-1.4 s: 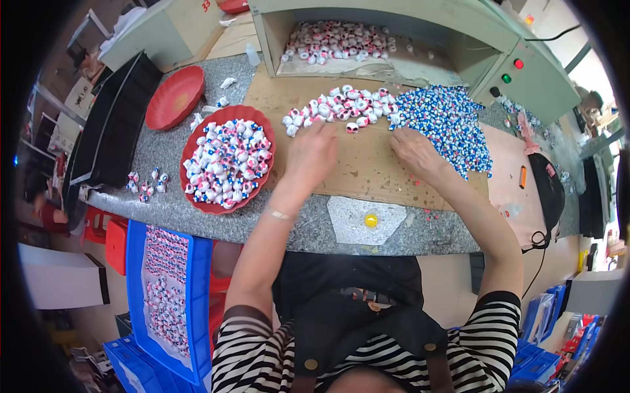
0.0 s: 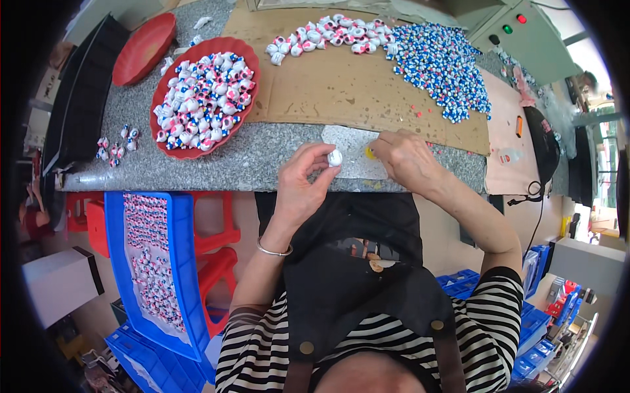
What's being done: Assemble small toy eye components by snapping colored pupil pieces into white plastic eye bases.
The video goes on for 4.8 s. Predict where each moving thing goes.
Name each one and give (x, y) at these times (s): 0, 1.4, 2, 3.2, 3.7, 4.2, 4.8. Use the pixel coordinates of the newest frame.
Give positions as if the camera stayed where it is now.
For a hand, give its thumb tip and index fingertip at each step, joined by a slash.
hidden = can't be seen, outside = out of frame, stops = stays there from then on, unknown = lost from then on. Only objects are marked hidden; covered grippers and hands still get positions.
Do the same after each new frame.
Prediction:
white and pink eye base: hidden hidden hidden (398, 84) (398, 84) (396, 96) (365, 103)
left hand: (336, 167)/(334, 149) (208, 106)/(201, 96) (316, 45)/(300, 31) (323, 34)/(317, 25) (326, 31)/(323, 25) (379, 109)/(384, 93) (348, 115)/(348, 98)
right hand: (380, 157)/(376, 151) (390, 115)/(385, 105) (383, 40)/(381, 29) (334, 19)/(332, 10) (404, 31)/(401, 20) (412, 82)/(412, 61) (428, 145)/(422, 139)

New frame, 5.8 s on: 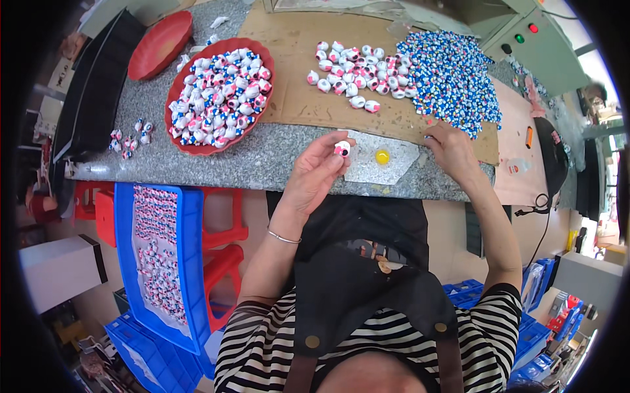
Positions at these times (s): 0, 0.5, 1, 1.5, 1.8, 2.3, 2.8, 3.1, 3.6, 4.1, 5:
white and pink eye base: (342, 149) (337, 158) (356, 159) (381, 178) (326, 137) hidden hidden hidden hidden hidden hidden
white and pink eye base: (372, 106) (372, 106) (372, 106) (372, 106) (372, 106) (366, 118) (360, 130) (352, 142) (343, 157) (380, 168) hidden
small blue pupil piece: (428, 138) (410, 145) (388, 154) (382, 178) (325, 139) hidden hidden hidden hidden hidden hidden
small blue pupil piece: hidden hidden hidden hidden hidden hidden (411, 135) (407, 139) (399, 150) (389, 163) hidden
left hand: (339, 160)/(342, 134) (335, 168)/(335, 145) (356, 171)/(353, 150) (369, 180)/(384, 173) (312, 149)/(316, 137) (373, 115)/(376, 108) (354, 132)/(359, 120) (343, 141)/(351, 131) (345, 170)/(343, 148) (375, 175)/(383, 156) (331, 110)/(335, 100)
right hand: (429, 141)/(428, 136) (395, 161)/(389, 154) (392, 161)/(391, 152) (385, 186)/(381, 179) (396, 157)/(392, 148) (420, 112)/(418, 106) (417, 141)/(413, 132) (415, 146)/(411, 136) (390, 163)/(386, 158) (392, 167)/(388, 163) (436, 124)/(432, 117)

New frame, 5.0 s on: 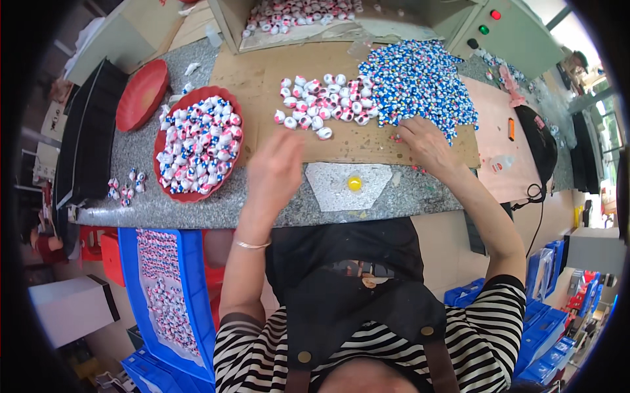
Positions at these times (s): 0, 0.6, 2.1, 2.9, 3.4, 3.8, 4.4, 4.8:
white and pink eye base: (324, 133) (320, 152) (314, 190) (350, 201) (289, 179) hidden hidden hidden
white and pink eye base: hidden hidden (315, 125) (315, 125) (315, 125) (315, 125) (322, 153) (307, 184)
small blue pupil piece: hidden hidden hidden (359, 196) (296, 174) hidden hidden hidden
small blue pupil piece: hidden hidden hidden hidden hidden hidden (395, 150) (362, 187)
left hand: (298, 149)/(299, 139) (328, 160)/(330, 143) (321, 201)/(315, 179) (351, 209)/(356, 190) (288, 184)/(291, 168) (303, 142)/(303, 133) (319, 161)/(324, 139) (310, 193)/(309, 171)
right hand: (407, 140)/(402, 135) (396, 158)/(390, 152) (369, 190)/(358, 183) (365, 196)/(360, 190) (377, 164)/(372, 157) (403, 136)/(393, 128) (396, 154)/(395, 146) (369, 190)/(366, 185)

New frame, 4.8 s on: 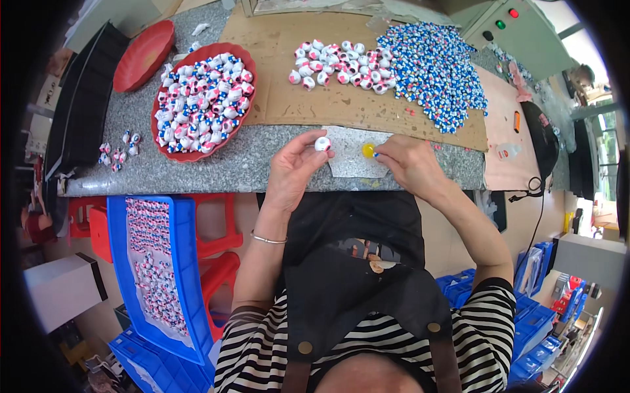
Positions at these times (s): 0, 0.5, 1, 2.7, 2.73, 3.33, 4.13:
white and pink eye base: (322, 144) (331, 161) (365, 172) hidden hidden hidden hidden
white and pink eye base: (308, 84) (308, 84) (308, 84) (337, 122) (339, 128) (335, 149) (334, 156)
small blue pupil piece: (376, 154) (375, 161) (374, 169) hidden hidden hidden hidden
left hand: (324, 155)/(323, 132) (335, 171)/(330, 153) (362, 180)/(374, 164) (331, 133)/(336, 110) (332, 137)/(337, 115) (328, 156)/(338, 139) (336, 167)/(332, 148)
right hand: (383, 158)/(381, 153) (377, 155)/(374, 149) (381, 169)/(375, 165) (408, 135)/(406, 128) (409, 134)/(408, 127) (407, 133)/(405, 127) (379, 153)/(376, 149)

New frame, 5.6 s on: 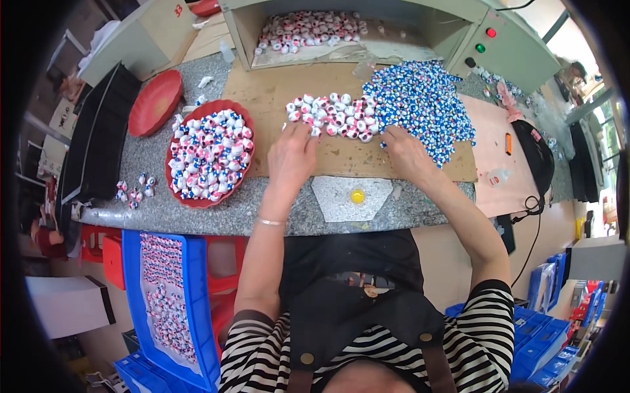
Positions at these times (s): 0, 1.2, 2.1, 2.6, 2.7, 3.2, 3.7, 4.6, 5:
white and pink eye base: (315, 132) (323, 197) (327, 197) (328, 197) (328, 198) (325, 199) (317, 199) (347, 217) hidden
small blue pupil piece: (383, 144) (393, 168) (389, 165) (394, 162) (392, 161) (393, 163) (381, 178) (352, 214) hidden
left hand: (313, 141)/(308, 135) (323, 207)/(327, 185) (328, 208)/(328, 187) (326, 207)/(330, 183) (326, 207)/(331, 184) (326, 211)/(327, 188) (322, 209)/(318, 191) (343, 216)/(355, 209) (219, 157)/(212, 138)
right hand: (388, 149)/(388, 144) (395, 173)/(391, 165) (391, 169)/(384, 159) (397, 166)/(395, 159) (397, 165)/(394, 156) (397, 167)/(394, 159) (368, 201)/(358, 192) (356, 216)/(353, 213) (409, 143)/(406, 138)

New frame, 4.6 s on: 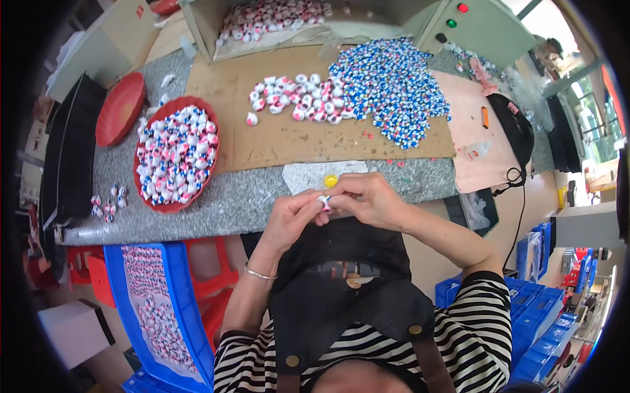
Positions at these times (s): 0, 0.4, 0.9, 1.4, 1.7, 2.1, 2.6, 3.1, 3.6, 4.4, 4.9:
white and pink eye base: hidden hidden hidden (300, 181) (300, 182) (298, 185) (294, 189) (328, 192) (317, 198) hidden hidden
white and pink eye base: (252, 119) (252, 119) (252, 119) (252, 119) (252, 119) (252, 119) (252, 119) (252, 119) (252, 119) (278, 150) (295, 170)
small blue pupil piece: hidden hidden (374, 119) (352, 145) (351, 140) (347, 149) (342, 166) (336, 185) (326, 196) hidden hidden
left hand: (320, 202)/(331, 194) (184, 154)/(175, 135) (299, 114)/(296, 102) (288, 183)/(296, 166) (299, 190)/(301, 173) (294, 190)/(295, 172) (299, 201)/(293, 182) (329, 201)/(326, 183) (316, 201)/(326, 189) (250, 126)/(250, 118) (284, 171)/(291, 154)
right hand: (333, 201)/(330, 197) (383, 120)/(379, 115) (380, 127)/(375, 119) (358, 150)/(355, 144) (356, 144)/(352, 138) (352, 154)/(350, 149) (342, 182)/(337, 178) (341, 190)/(336, 188) (332, 199)/(326, 189) (375, 128)/(366, 116) (363, 150)/(361, 143)

